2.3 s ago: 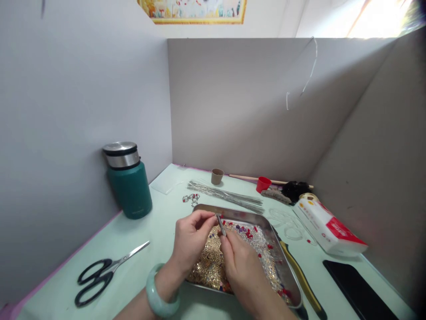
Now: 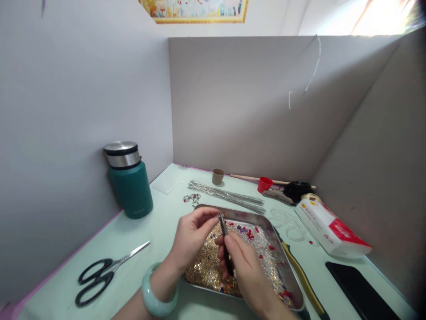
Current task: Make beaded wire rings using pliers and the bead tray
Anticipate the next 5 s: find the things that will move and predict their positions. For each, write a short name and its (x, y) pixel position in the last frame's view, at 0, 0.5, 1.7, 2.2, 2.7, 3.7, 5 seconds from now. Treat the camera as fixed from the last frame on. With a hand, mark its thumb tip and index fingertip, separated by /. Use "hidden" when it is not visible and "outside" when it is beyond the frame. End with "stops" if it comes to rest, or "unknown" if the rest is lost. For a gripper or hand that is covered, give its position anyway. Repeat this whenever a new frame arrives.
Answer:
left hand: (219, 218)/(220, 214) (218, 218)/(220, 215) (214, 213)/(211, 212) (217, 215)/(218, 213) stops
right hand: (225, 235)/(215, 244) (224, 237)/(220, 247) (228, 233)/(228, 252) (226, 233)/(225, 254) (227, 234)/(224, 253) (225, 233)/(215, 244) (226, 237)/(222, 253)

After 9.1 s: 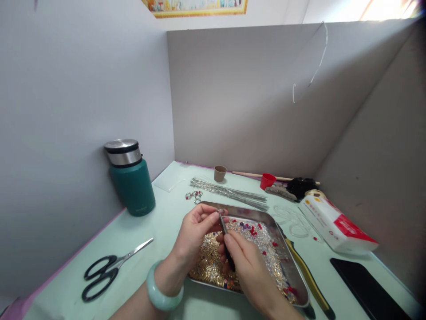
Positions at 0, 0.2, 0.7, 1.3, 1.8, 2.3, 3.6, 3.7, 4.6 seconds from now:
small black-handled pliers: (225, 236) (226, 235) (228, 232) (228, 230) (228, 232) (229, 230) (230, 243) (229, 245) (238, 265)
wire ring with red bead: (221, 212) (222, 212) (221, 212) (222, 213) (222, 212) (222, 213) (214, 210) (215, 208) (230, 223)
left hand: (219, 212)/(216, 213) (221, 215)/(220, 213) (219, 215)/(221, 213) (223, 215)/(223, 212) (222, 214)/(224, 212) (224, 216)/(224, 214) (213, 207)/(213, 206) (214, 208)/(215, 207) (231, 222)/(231, 233)
right hand: (225, 235)/(215, 244) (226, 232)/(216, 240) (228, 231)/(218, 242) (228, 231)/(225, 245) (228, 231)/(224, 244) (227, 232)/(225, 248) (231, 244)/(232, 246) (231, 247)/(232, 247) (233, 223)/(231, 228)

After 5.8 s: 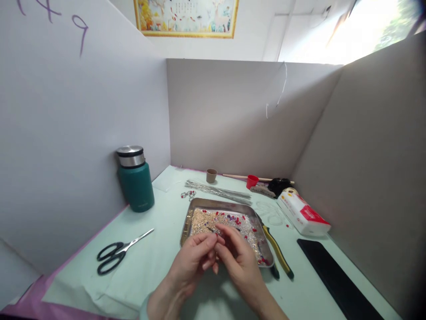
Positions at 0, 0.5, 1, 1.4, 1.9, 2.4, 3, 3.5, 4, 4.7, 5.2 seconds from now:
small black-handled pliers: (214, 231) (214, 231) (214, 231) (214, 231) (214, 231) (219, 233) (231, 206) (228, 208) (243, 207) (229, 214) (237, 209)
wire ring with red bead: (218, 236) (219, 231) (226, 202) (222, 205) (222, 207) (215, 204) (215, 201) (216, 201) (215, 197) (215, 198) (221, 203)
left hand: (218, 234)/(223, 245) (219, 228)/(223, 231) (228, 203)/(229, 202) (224, 205)/(222, 205) (224, 207)/(222, 206) (219, 206)/(216, 203) (220, 202)/(218, 206) (222, 203)/(221, 208) (216, 198)/(221, 200) (216, 200)/(218, 202) (220, 202)/(221, 206)
right hand: (219, 243)/(215, 226) (221, 238)/(215, 225) (228, 204)/(228, 205) (225, 207)/(223, 209) (225, 209)/(223, 212) (223, 238)/(224, 241) (236, 202)/(236, 216) (224, 211)/(225, 220) (248, 203)/(239, 194) (232, 210)/(221, 205) (227, 209)/(226, 210)

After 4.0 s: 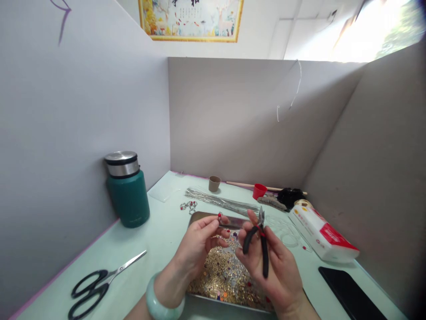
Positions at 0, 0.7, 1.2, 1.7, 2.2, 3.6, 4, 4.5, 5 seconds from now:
small black-handled pliers: (260, 236) (240, 245) (250, 238) (251, 239) (251, 239) (233, 275) stops
wire ring with red bead: (221, 218) (221, 219) (228, 226) (232, 235) (232, 236) (228, 230) (231, 234) (235, 237) (232, 237)
left hand: (222, 219)/(229, 221) (223, 222)/(225, 223) (227, 225)/(228, 229) (233, 231)/(234, 233) (236, 234)/(237, 233) (225, 226)/(228, 226) (230, 230)/(231, 231) (238, 241)/(233, 242) (232, 234)/(230, 240)
right hand: (263, 227)/(250, 213) (242, 235)/(228, 228) (236, 235)/(234, 234) (237, 236)/(236, 237) (236, 235)/(235, 237) (235, 239)/(232, 230) (237, 240)/(233, 238) (238, 238)/(236, 243) (234, 243)/(233, 226)

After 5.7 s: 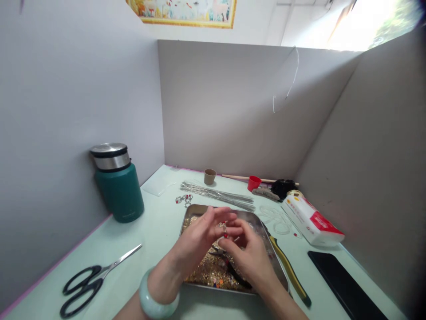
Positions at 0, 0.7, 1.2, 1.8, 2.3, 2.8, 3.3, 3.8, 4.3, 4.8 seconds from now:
wire ring with red bead: (224, 230) (222, 229) (224, 231) (220, 233) (220, 234) (221, 241) (223, 234) (229, 225) stops
left hand: (213, 205)/(232, 210) (199, 198)/(228, 203) (200, 199)/(232, 205) (203, 200)/(232, 207) (200, 200)/(232, 205) (201, 201)/(241, 215) (202, 199)/(237, 211) (221, 214)/(224, 214) (229, 225)/(228, 228) (230, 228)/(228, 224)
right hand: (221, 236)/(225, 228) (223, 237)/(222, 227) (221, 238)/(224, 227) (218, 240)/(222, 241) (220, 238)/(220, 235) (220, 246)/(218, 249) (221, 239)/(222, 234) (228, 230)/(229, 219) (229, 226)/(228, 231) (230, 228)/(226, 230)

